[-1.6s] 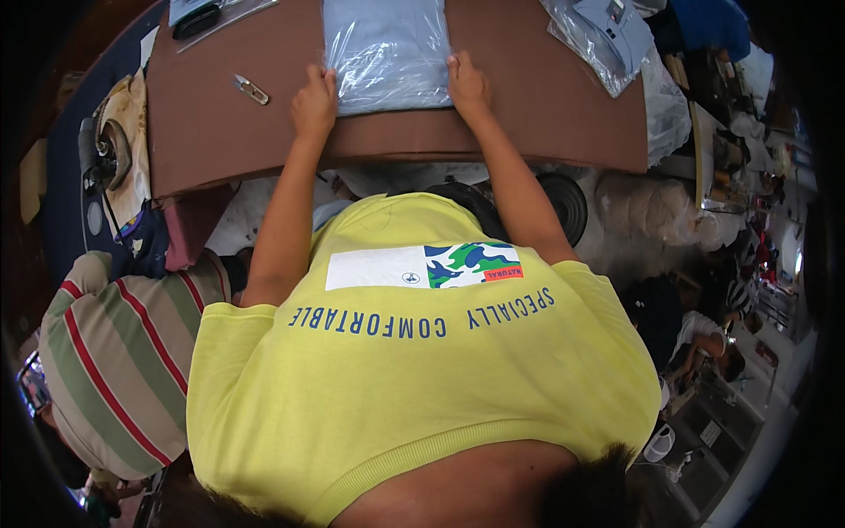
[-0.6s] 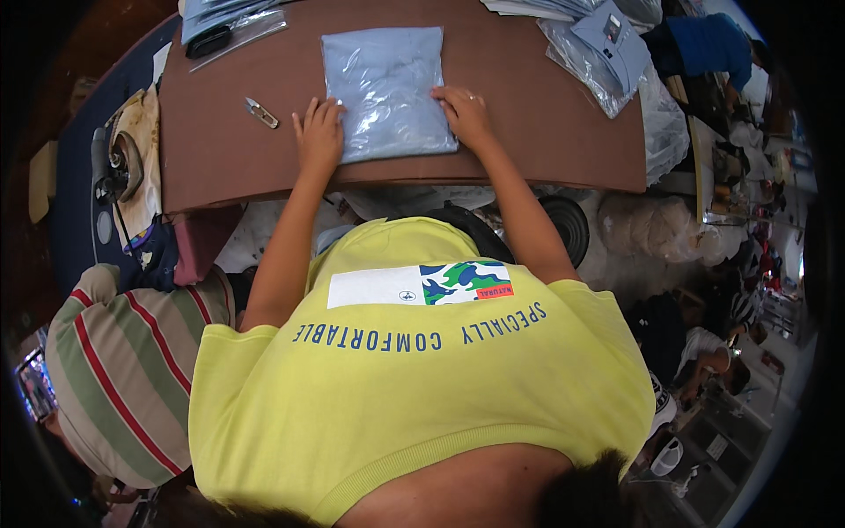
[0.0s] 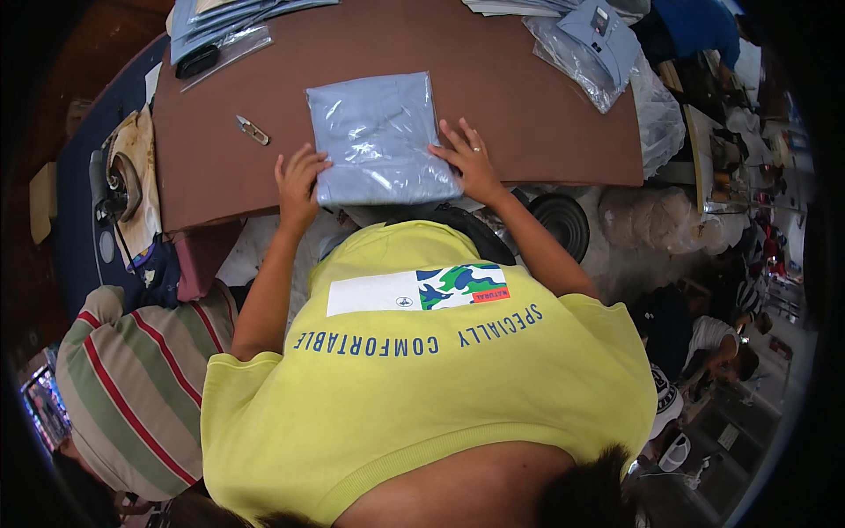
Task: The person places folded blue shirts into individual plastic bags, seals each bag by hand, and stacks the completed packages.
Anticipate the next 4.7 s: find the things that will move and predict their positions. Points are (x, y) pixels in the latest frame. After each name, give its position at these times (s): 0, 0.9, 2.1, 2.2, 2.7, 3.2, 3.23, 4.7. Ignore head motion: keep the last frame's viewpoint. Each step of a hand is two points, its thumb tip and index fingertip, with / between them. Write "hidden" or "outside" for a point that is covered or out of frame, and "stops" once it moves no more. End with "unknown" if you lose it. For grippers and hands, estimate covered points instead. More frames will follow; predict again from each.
folded blue shirt in sealed plastic bag: (380, 139) (391, 122) (428, 102) (466, 82) outside stops
folded blue shirt with hang tag: (599, 33) (599, 33) (599, 33) (599, 33) (605, 37) (595, 38) (595, 37) (395, 104)
left hand: (322, 177)/(323, 161) (402, 106)/(392, 78) (395, 76)/(370, 57) (397, 77)/(376, 54) (405, 88)/(397, 68) (553, 22)/(544, 13) (555, 21)/(545, 11) (318, 152)/(297, 146)
right hand: (448, 168)/(433, 144) (403, 106)/(410, 75) (468, 108)/(472, 91) (506, 92)/(513, 75) (576, 12)/(593, 19) (605, 68)/(606, 69) (605, 69)/(606, 71) (525, 58)/(531, 55)

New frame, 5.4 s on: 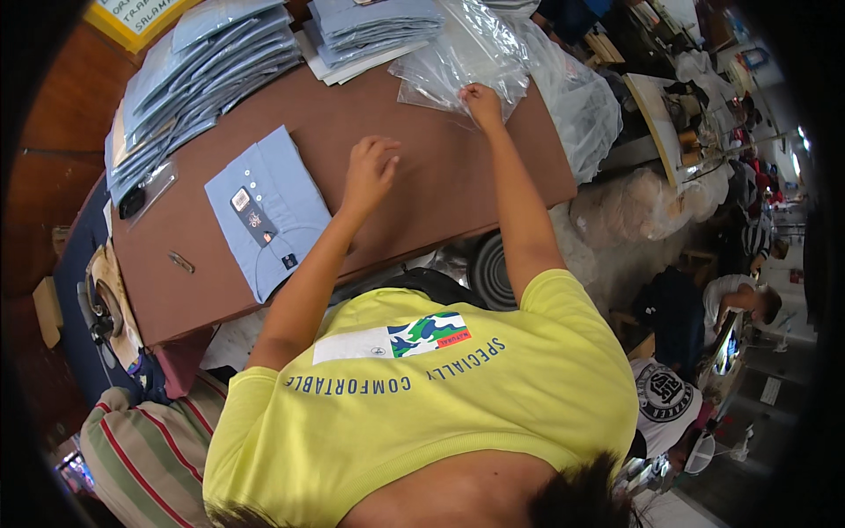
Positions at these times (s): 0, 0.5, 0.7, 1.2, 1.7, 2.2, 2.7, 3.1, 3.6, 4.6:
clear plastic bag: (456, 69) (351, 156) (303, 160) (222, 217) (222, 221) (232, 227) (245, 224) (240, 236) (243, 229) (258, 234)
left hand: (395, 160)/(395, 143) (320, 161)/(335, 151) (262, 196)/(261, 189) (222, 246)/(208, 242) (211, 261)/(179, 266) (263, 251)/(251, 227) (261, 268)/(256, 241) (278, 225)/(264, 209) (250, 230)/(249, 206) (267, 231)/(262, 207)
right hand: (460, 93)/(459, 92) (388, 108)/(382, 106) (363, 109)/(362, 107) (279, 255)/(269, 251) (276, 240)/(282, 231) (278, 230)/(285, 222) (346, 178)/(349, 184) (314, 148)/(318, 153) (270, 241)/(277, 206) (343, 176)/(333, 174)

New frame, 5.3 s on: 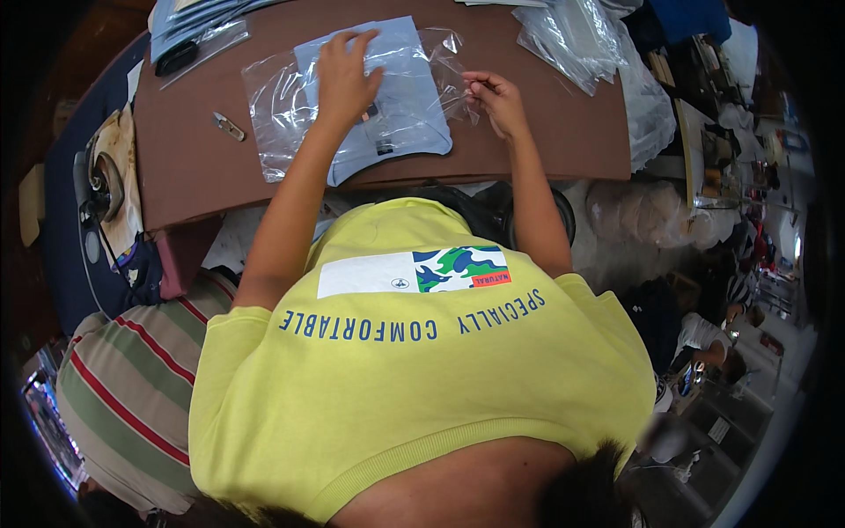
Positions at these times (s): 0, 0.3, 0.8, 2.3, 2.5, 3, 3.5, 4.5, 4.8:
clear plastic bag: (354, 102) (359, 95) (360, 112) outside outside outside outside outside outside
left hand: (382, 73)/(376, 33) (443, 60)/(452, 24) (430, 36)/(419, 20) outside outside outside outside (295, 28)/(294, 26) (307, 56)/(304, 54)
right hand: (473, 85)/(465, 77) (473, 82)/(462, 77) (438, 52)/(444, 56) outside outside outside outside (407, 9)/(412, 7) (405, 34)/(416, 33)

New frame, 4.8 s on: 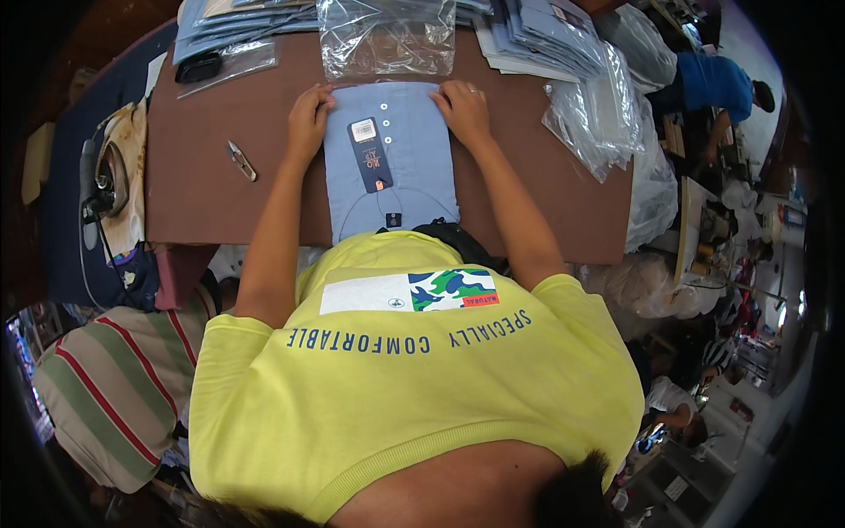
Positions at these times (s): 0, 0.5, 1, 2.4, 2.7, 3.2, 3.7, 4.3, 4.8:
clear plastic bag: (388, 37) (387, 53) (397, 61) (385, 64) (383, 56) (378, 70) (379, 103) (380, 148) (378, 156)
left hand: (330, 102)/(327, 99) (329, 110)/(328, 105) (335, 115)/(337, 100) (320, 95)/(323, 93) (318, 94)/(321, 95) (313, 121)/(312, 112) (324, 166)/(319, 154) (329, 237)/(322, 215) (343, 249)/(350, 228)
right hand: (433, 96)/(444, 96) (432, 118)/(441, 112) (440, 130)/(447, 120) (439, 106)/(437, 95) (439, 98)/(434, 83) (446, 106)/(445, 93) (448, 143)/(447, 127) (460, 209)/(457, 188) (448, 220)/(439, 202)

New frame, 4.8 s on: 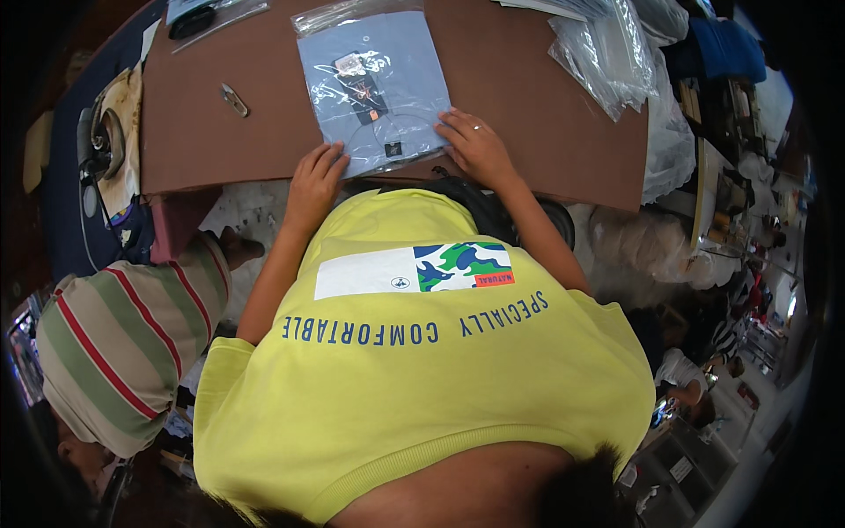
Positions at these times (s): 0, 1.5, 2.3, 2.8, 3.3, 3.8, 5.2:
folded blue shirt with hang tag: (376, 90) (376, 44) (372, 47) (369, 50) (389, 35) stops
clear plastic bag: (374, 82) (375, 52) (372, 57) (369, 60) (392, 45) (395, 50) (392, 56)
left hand: (338, 179)/(345, 155) (318, 117)/(321, 108) (329, 129)/(320, 113) (323, 145)/(320, 133) (363, 118)/(361, 86) (346, 118)/(356, 127) (399, 85)/(410, 56)
right hand: (450, 148)/(440, 127) (429, 110)/(422, 103) (410, 135)/(402, 115) (420, 160)/(413, 137) (421, 63)/(436, 44) (384, 103)/(371, 79) (400, 140)/(400, 134)

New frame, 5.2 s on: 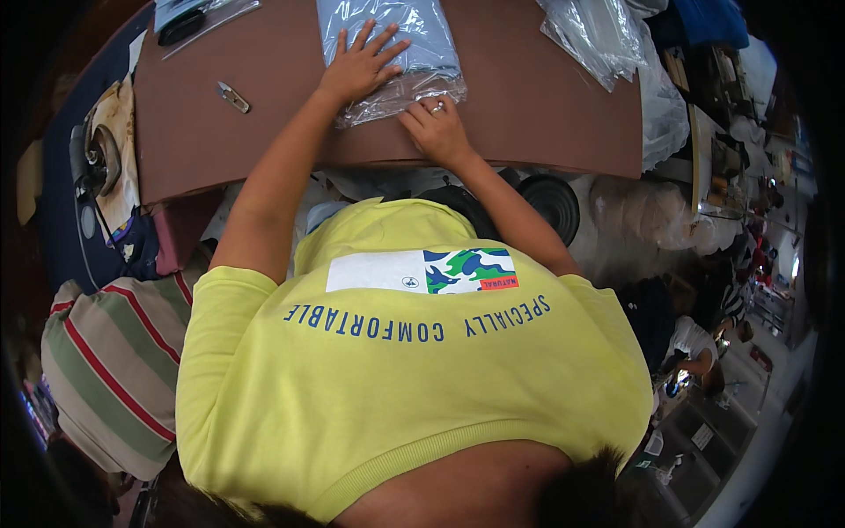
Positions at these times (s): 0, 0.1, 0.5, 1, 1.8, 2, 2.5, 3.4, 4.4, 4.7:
folded blue shirt with hang tag: (388, 26) (388, 28) (389, 29) (391, 30) (397, 36) (397, 36) (387, 58) (382, 48) (385, 87) (384, 110)
clear plastic bag: (391, 42) (390, 44) (390, 44) (392, 57) (396, 60) (391, 68) (387, 79) (382, 49) (384, 89) (381, 112)
right hand: (407, 123)/(406, 117) (398, 111)/(397, 105) (395, 121)/(394, 117) (451, 132)/(450, 101) (472, 146)/(484, 112) (452, 160)/(444, 105) (450, 152)/(439, 138) (445, 60)/(453, 64) (448, 104)/(432, 89) (456, 164)/(431, 118)

